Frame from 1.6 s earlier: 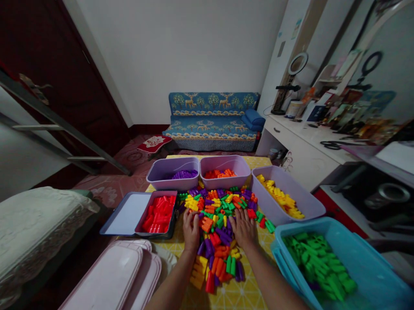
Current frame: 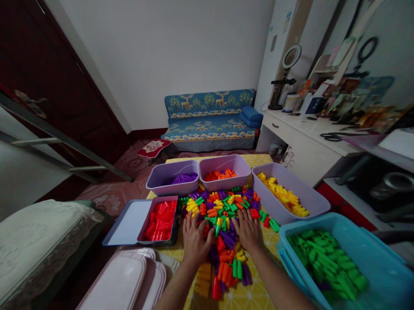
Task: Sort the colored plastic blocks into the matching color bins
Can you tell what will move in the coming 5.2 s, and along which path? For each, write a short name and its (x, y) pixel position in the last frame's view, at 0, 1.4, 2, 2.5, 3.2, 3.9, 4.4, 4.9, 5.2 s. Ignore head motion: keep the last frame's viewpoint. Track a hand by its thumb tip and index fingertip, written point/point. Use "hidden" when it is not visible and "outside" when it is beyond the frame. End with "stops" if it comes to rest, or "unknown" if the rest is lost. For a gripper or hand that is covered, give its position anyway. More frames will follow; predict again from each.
yellow plastic block: hidden (192, 195) (198, 203) hidden hidden hidden hidden hidden hidden
purple plastic block: hidden hidden hidden hidden hidden (190, 223) (186, 182) hidden hidden
left hand: (209, 230)/(209, 222) (194, 202)/(195, 193) (202, 208)/(199, 206) (201, 219)/(203, 215) (187, 224)/(195, 207) (190, 223)/(196, 216) (184, 186)/(183, 181) (188, 189)/(191, 186) (213, 205)/(217, 196)

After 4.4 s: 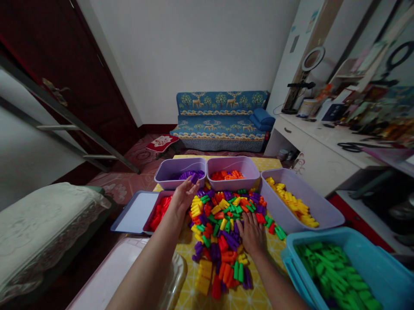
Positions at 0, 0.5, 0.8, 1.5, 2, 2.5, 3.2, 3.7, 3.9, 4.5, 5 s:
orange plastic block: hidden hidden hidden hidden hidden hidden (215, 213) (217, 178) hidden hidden hidden
left hand: (191, 183)/(191, 178) (195, 186)/(198, 183) (218, 204)/(223, 196) (219, 208)/(225, 202) (221, 199)/(219, 200) (220, 203)/(220, 201) (214, 215)/(216, 214) (217, 180)/(215, 180) (214, 181)/(214, 179) (209, 218)/(215, 213) (233, 224)/(241, 217)

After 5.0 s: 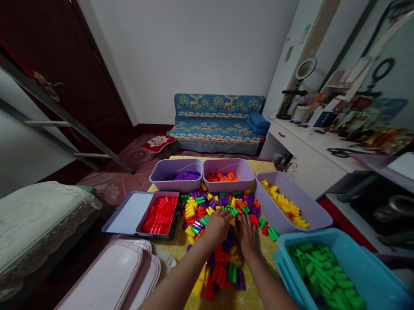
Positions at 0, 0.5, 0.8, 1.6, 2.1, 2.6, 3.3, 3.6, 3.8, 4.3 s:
yellow four-prong block: (232, 220) (229, 204) (257, 192) hidden hidden hidden hidden hidden hidden hidden
left hand: (227, 225)/(235, 218) (228, 206)/(231, 205) (258, 195)/(260, 191) (254, 198)/(256, 195) (201, 203)/(193, 192) (206, 208)/(206, 206) (200, 199)/(192, 197) (205, 203)/(194, 199) (205, 203)/(195, 199) (205, 209)/(202, 201)

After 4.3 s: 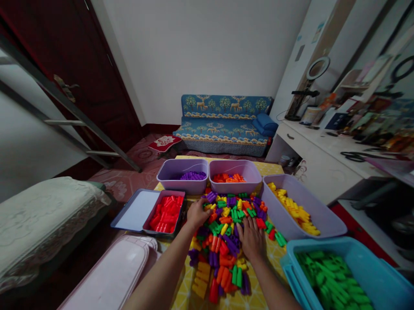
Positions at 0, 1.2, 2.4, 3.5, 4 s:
purple plastic block: hidden (220, 201) (199, 184) hidden hidden
left hand: (211, 210)/(207, 202) (217, 212)/(224, 208) (200, 186)/(197, 184) (202, 220)/(198, 211) (200, 208)/(200, 199)

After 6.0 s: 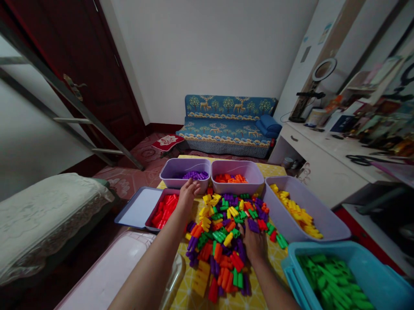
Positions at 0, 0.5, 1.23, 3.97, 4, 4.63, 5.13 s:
pile of mixed colored blocks: (226, 235) (226, 233) (228, 231) (228, 227) stops
left hand: (196, 182)/(194, 176) (196, 217)/(196, 207) (207, 227)/(203, 216) (209, 237)/(203, 217) stops

